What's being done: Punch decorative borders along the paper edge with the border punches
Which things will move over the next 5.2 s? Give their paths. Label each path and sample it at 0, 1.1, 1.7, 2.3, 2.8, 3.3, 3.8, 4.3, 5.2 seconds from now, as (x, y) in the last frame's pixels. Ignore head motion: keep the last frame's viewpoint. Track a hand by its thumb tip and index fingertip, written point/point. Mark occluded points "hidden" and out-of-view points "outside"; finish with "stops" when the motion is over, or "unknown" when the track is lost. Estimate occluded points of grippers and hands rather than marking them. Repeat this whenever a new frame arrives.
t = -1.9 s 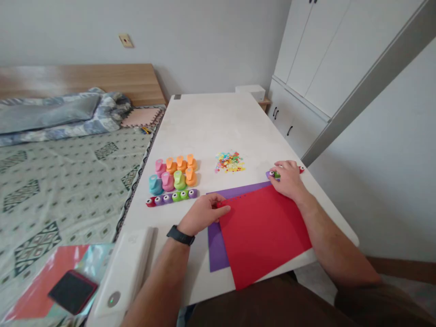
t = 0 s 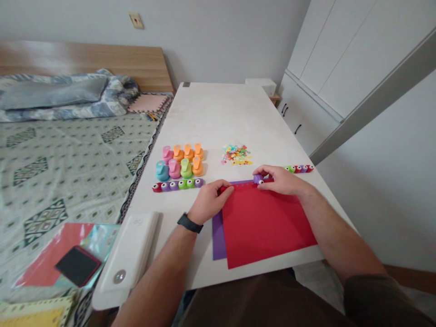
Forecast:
small purple paper punch: (258, 180) (257, 183) (258, 183) (258, 183) (257, 184) (257, 183) (260, 168) (261, 168) (251, 157)
right hand: (260, 187)/(254, 176) (258, 191)/(253, 182) (258, 191)/(254, 183) (256, 191)/(253, 184) (257, 191)/(253, 185) (256, 191)/(253, 184) (261, 169)/(258, 167) (263, 163)/(257, 166) (250, 153)/(249, 156)

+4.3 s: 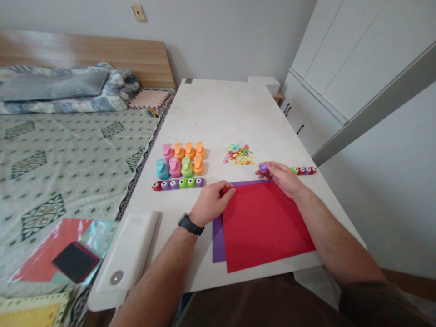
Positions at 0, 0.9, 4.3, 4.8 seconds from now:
small purple paper punch: (264, 169) (255, 158) (152, 197) (152, 198)
right hand: (267, 164)/(260, 167) (253, 153)/(252, 157) (147, 200)/(155, 193) (147, 201)/(154, 192)

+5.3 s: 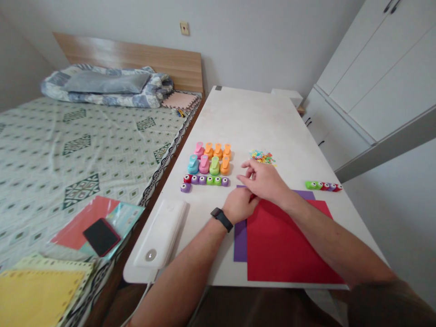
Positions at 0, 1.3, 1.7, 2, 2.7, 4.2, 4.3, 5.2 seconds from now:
small green paper punch: (309, 184) (296, 183) (292, 188) (293, 192) (292, 195) (289, 198) stops
left hand: (261, 196)/(259, 197) (263, 194)/(261, 197) (263, 192)/(261, 195) (262, 191)/(260, 194) (262, 191)/(261, 194) (263, 191)/(261, 194) (263, 191)/(261, 194) (265, 193)/(262, 188)
right hand: (239, 177)/(241, 168) (298, 187)/(298, 184) (294, 192)/(292, 188) (294, 198)/(286, 187) (292, 204)/(282, 192) (287, 204)/(282, 199) stops

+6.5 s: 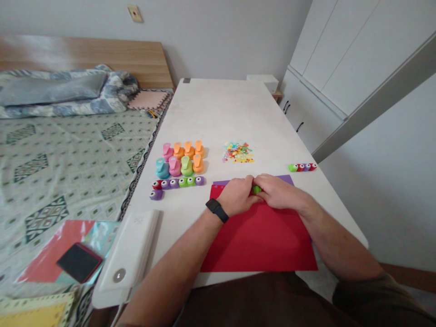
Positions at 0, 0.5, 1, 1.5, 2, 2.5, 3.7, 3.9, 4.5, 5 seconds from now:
small green paper punch: (256, 189) (258, 186) (258, 183) (260, 171) (260, 163) (251, 163) (163, 200) (163, 202) (161, 198) (161, 198)
left hand: (262, 198)/(254, 188) (255, 198)/(246, 179) (235, 191)/(234, 193) (233, 192)/(234, 194) stops
right hand: (256, 194)/(257, 194) (257, 193)/(253, 186) (258, 189)/(251, 180) (261, 170)/(257, 170) (259, 165)/(258, 161) (251, 163)/(249, 159) (161, 207)/(167, 200) (162, 206)/(167, 199) (161, 198)/(164, 192) (161, 198)/(165, 192)

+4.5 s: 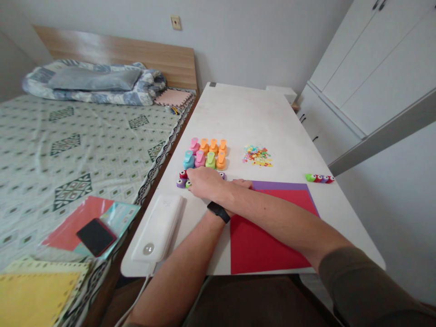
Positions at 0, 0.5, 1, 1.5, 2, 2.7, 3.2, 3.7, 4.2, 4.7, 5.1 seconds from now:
small green paper punch: (310, 178) (310, 178) (310, 178) (310, 178) (310, 178) (310, 178) (310, 178) (310, 177) (310, 176) (307, 168) (291, 173)
red paper sheet: (274, 229) (274, 229) (276, 229) (277, 229) (277, 229) (277, 229) (277, 229) (277, 229) (278, 230) (280, 226) (280, 217)
right hand: (189, 185)/(191, 180) (189, 185)/(192, 180) (225, 171)/(227, 167) (276, 173)/(276, 170) (290, 172)/(289, 170) (287, 174)/(286, 173) (288, 174)/(287, 173) (303, 168)/(302, 165) (312, 175)/(311, 173) (310, 169)/(310, 167) (291, 178)/(291, 169)

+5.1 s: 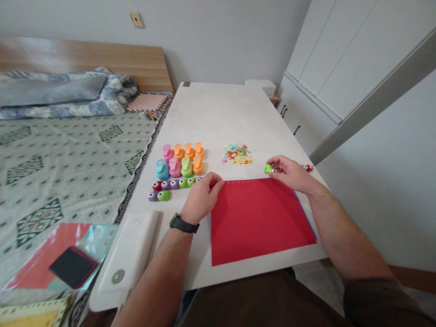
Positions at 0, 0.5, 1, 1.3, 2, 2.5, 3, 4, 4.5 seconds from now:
small green paper punch: (269, 169) (260, 173) (260, 175) (261, 175) (259, 173) (259, 179) (258, 183) (260, 188) (260, 189)
red paper sheet: (258, 217) (257, 216) (254, 216) (254, 216) (254, 215) (253, 214) (252, 219) (250, 223) (249, 224)
right hand: (268, 174)/(267, 165) (262, 180)/(256, 171) (262, 183)/(256, 173) (262, 183)/(256, 174) (260, 182)/(255, 172) (260, 186)/(254, 177) (260, 192)/(253, 183) (261, 197)/(256, 189) (259, 198)/(257, 190)

